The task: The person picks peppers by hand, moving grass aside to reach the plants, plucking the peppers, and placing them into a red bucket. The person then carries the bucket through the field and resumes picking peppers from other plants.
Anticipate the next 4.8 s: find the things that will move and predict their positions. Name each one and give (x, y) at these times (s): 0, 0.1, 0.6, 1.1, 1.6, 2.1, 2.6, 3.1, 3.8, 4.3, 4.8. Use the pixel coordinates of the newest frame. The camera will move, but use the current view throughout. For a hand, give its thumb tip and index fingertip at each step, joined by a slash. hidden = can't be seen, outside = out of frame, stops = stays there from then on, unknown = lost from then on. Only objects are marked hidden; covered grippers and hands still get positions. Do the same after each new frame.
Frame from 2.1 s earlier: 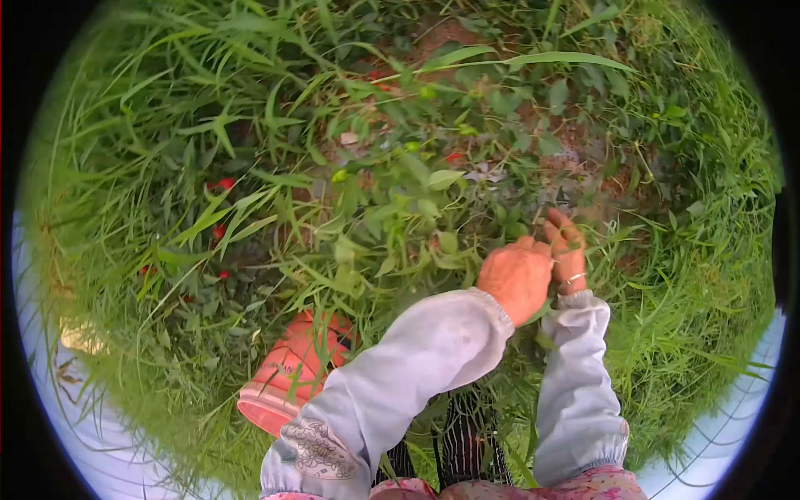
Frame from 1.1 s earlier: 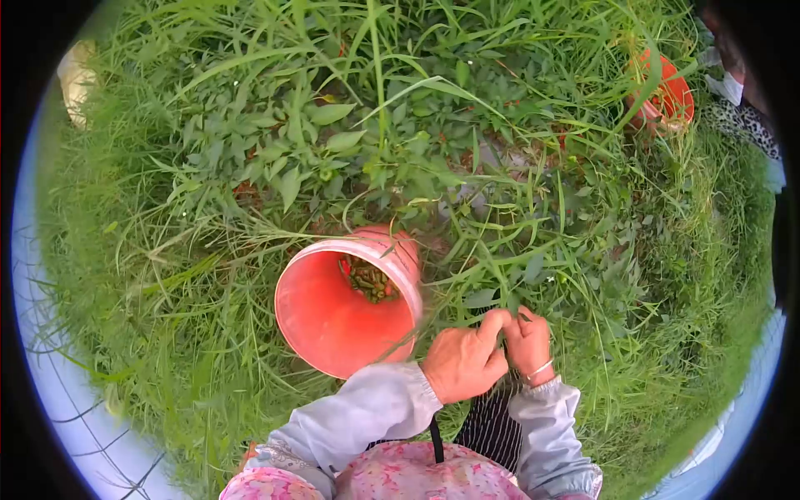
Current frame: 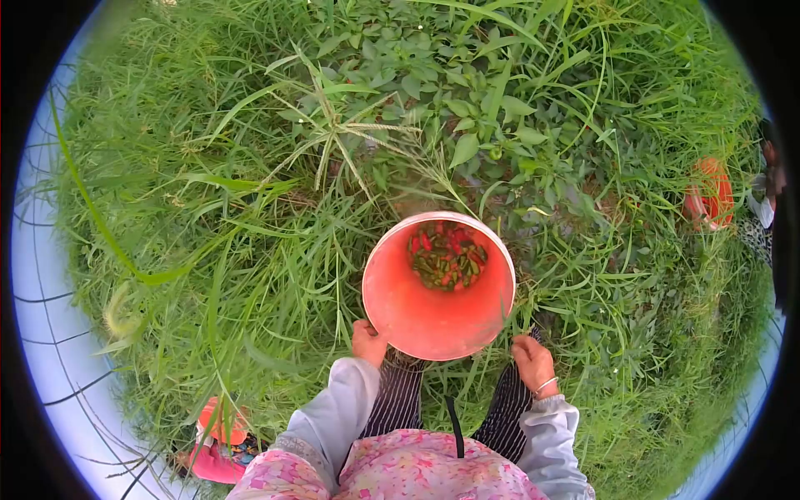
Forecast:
red plastic bucket: (439, 286) (442, 285) (320, 268) (307, 210) (308, 216) (306, 219) (334, 204) stops
leafy pepper branch: hidden hidden hidden hidden hidden hidden hidden hidden (497, 239) (497, 249) (497, 257)
left hand: (384, 328)/(372, 322) (394, 319)/(388, 314) (253, 304)/(257, 299) (266, 250)/(268, 248) (276, 267)/(279, 261) (273, 252)/(258, 251) (377, 198)/(384, 182) (469, 202)/(466, 191) (516, 216)/(510, 206) (486, 192)/(491, 188) (492, 237)/(498, 225)
right hand: (516, 348)/(517, 340) (509, 349)/(510, 341) (502, 351)/(501, 342) (470, 349)/(472, 338) (445, 351)/(448, 339) (451, 271)/(452, 257) (459, 266)/(457, 261) (466, 258)/(462, 253) (515, 233)/(503, 227) (506, 236)/(498, 233) (509, 237)/(501, 235)

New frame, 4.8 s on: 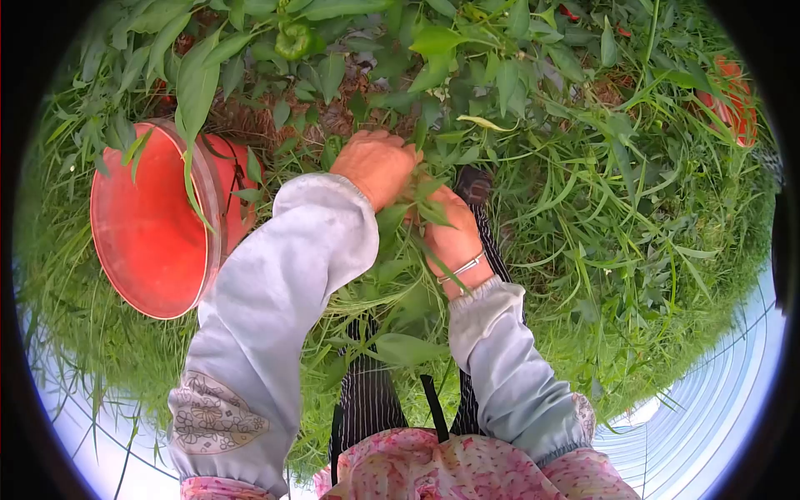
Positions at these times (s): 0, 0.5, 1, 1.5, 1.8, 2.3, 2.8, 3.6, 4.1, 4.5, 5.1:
leafy pepper branch: (415, 219) (415, 245) (416, 242) (422, 241) (428, 236) (438, 233) (455, 248) (429, 249) (447, 235) (450, 236) (471, 234)
left hand: (401, 179)/(410, 154) (402, 195)/(394, 193) (400, 226)/(400, 197) (381, 204)/(376, 178) (350, 223)/(349, 202) (410, 276)/(423, 250) (435, 414)/(449, 389) (400, 178)/(400, 173) (365, 230)/(369, 221) (382, 192)/(375, 184) (405, 282)/(409, 273)
right hand: (430, 181)/(413, 178) (422, 185)/(407, 180) (422, 185)/(404, 179) (437, 182)/(415, 171) (439, 177)/(415, 169) (441, 180)/(410, 173) (454, 175)/(434, 167) (439, 168)/(408, 174) (451, 169)/(441, 180) (462, 166)/(451, 176) (485, 160)/(475, 164)

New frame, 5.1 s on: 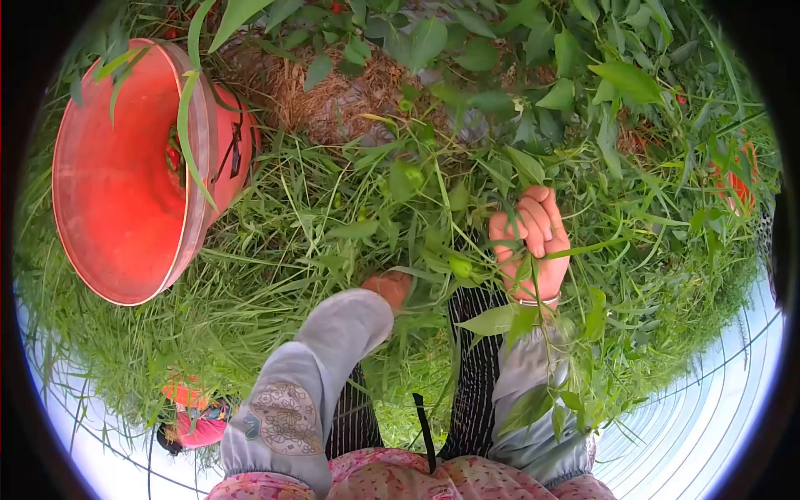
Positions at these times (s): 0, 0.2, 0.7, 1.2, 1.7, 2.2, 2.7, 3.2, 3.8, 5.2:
leafy pepper branch: (530, 269) (536, 266) (539, 264) (541, 264) (534, 265) (502, 276) (481, 284) (483, 291) (462, 299) (456, 276)
left hand: (400, 292)/(404, 281) (412, 299)/(416, 289) (328, 254)/(334, 242) (386, 121)/(396, 118) (399, 127)/(389, 126) (315, 295)/(320, 289) (366, 115)/(397, 104) (447, 203)/(443, 167) (399, 198)/(408, 177) (387, 154)/(377, 136)
right hand: (553, 191)/(551, 195) (560, 193)/(557, 196) (562, 196)/(559, 196) (560, 196)/(550, 199) (540, 199)/(524, 205) (467, 223)/(476, 220) (465, 239)/(484, 211) (470, 230)/(489, 173) (458, 238)/(493, 183) (417, 239)/(428, 242)

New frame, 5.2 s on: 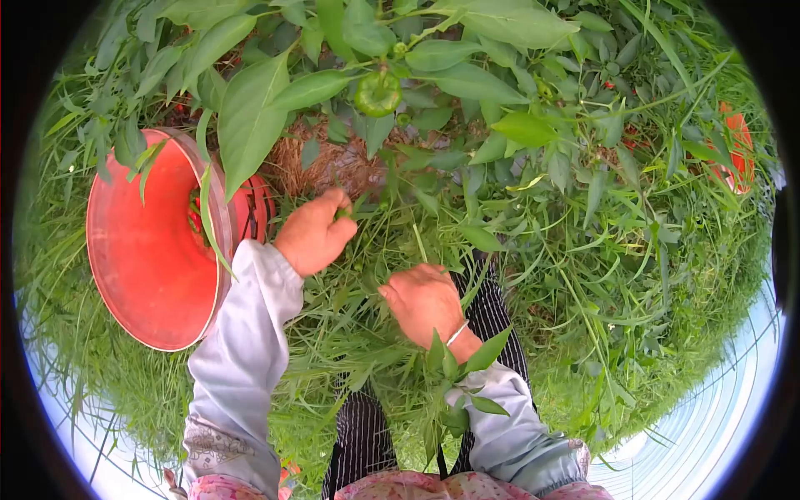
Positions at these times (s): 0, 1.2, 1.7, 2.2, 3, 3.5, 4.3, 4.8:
leafy pepper branch: (428, 319) (444, 318) (445, 321) (445, 319) (436, 309) (402, 328) (326, 298) hidden
handful of green peppers: (346, 212) hidden hidden hidden (373, 218) (370, 282) (127, 278) hidden
plump green pepper: (378, 94) (378, 94) (378, 94) (378, 94) (378, 94) (378, 94) (378, 94) (291, 144)
left hand: (351, 228)/(345, 212) (373, 171)/(367, 170) (403, 139)/(400, 132) (399, 149)/(403, 136) (398, 230)/(380, 161) (389, 297)/(367, 213) (135, 263)/(122, 238) (439, 116)/(395, 100)
right hand: (386, 292)/(398, 293) (397, 292)/(413, 295) (400, 293)/(416, 296) (399, 295)/(412, 297) (396, 261)/(404, 228) (396, 259)/(386, 247) (342, 331)/(341, 306) (362, 315)/(366, 259)

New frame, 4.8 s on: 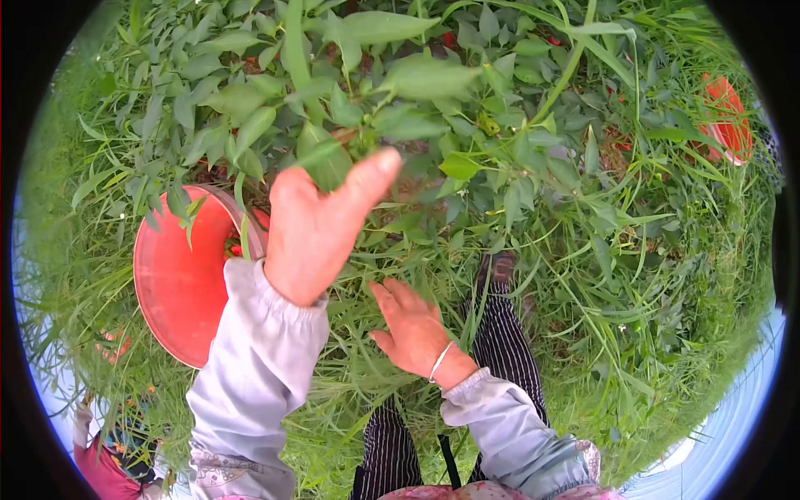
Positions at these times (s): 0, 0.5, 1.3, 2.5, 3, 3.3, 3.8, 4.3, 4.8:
plump green pepper: (299, 207) (208, 294) hidden hidden hidden hidden hidden hidden hidden
long green pepper: hidden hidden hidden hidden (586, 175) (586, 175) (608, 228) (591, 185) (572, 147)
red pepper: hidden hidden hidden (540, 103) (625, 132) (630, 139) (625, 131) (602, 142) (607, 133)
left hand: (389, 173)/(368, 164) (198, 233)/(232, 250) (516, 210)/(531, 193) (423, 239)/(437, 233) (494, 204)/(518, 182) (616, 139)/(638, 122) (647, 226)/(631, 213) (629, 227)/(626, 214) (623, 143)/(612, 141)
right hand: (377, 333)/(377, 287) (421, 278)/(421, 238) (625, 177)/(614, 159) (546, 86)/(542, 86) (662, 126)/(648, 114) (666, 140)/(653, 122) (659, 134)/(646, 117) (641, 137)/(622, 122) (641, 145)/(625, 134)

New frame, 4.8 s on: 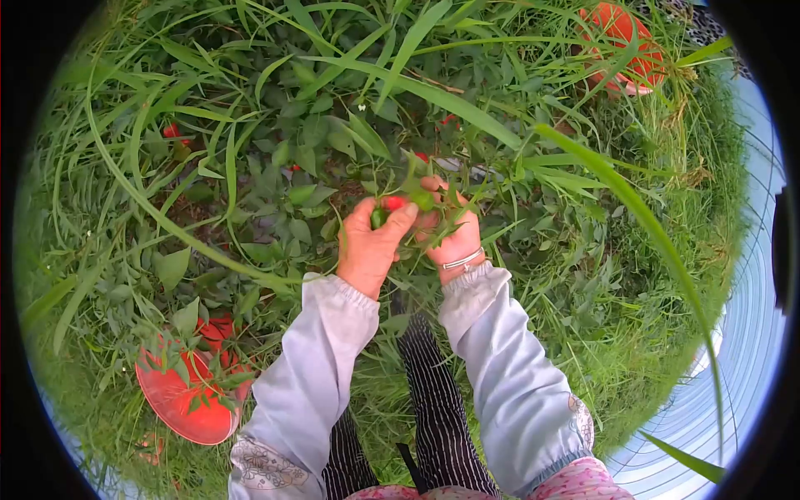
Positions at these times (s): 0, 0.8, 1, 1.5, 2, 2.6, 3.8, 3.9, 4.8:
long green pepper: (378, 219) (375, 305) hidden hidden hidden hidden hidden hidden hidden
red pepper: (394, 204) (383, 294) (372, 342) (346, 457) (323, 267) hidden hidden hidden hidden
red pepper: hidden hidden hidden hidden hidden hidden (457, 177) (460, 194) hidden
left hand: (408, 210)/(403, 207) (392, 303)/(383, 281) (388, 359)/(388, 337) (335, 471)/(339, 456) (325, 293)/(341, 254) (355, 242)/(364, 223) (359, 242)/(364, 227) (369, 247)/(375, 230) (429, 257)/(428, 240)
right hand: (449, 184)/(426, 183) (420, 217)/(422, 194) (357, 361)/(346, 321) (335, 464)/(353, 460) (424, 323)/(422, 307) (462, 183)/(457, 174) (463, 163)/(450, 170) (458, 206)/(454, 193) (374, 178)/(370, 170)

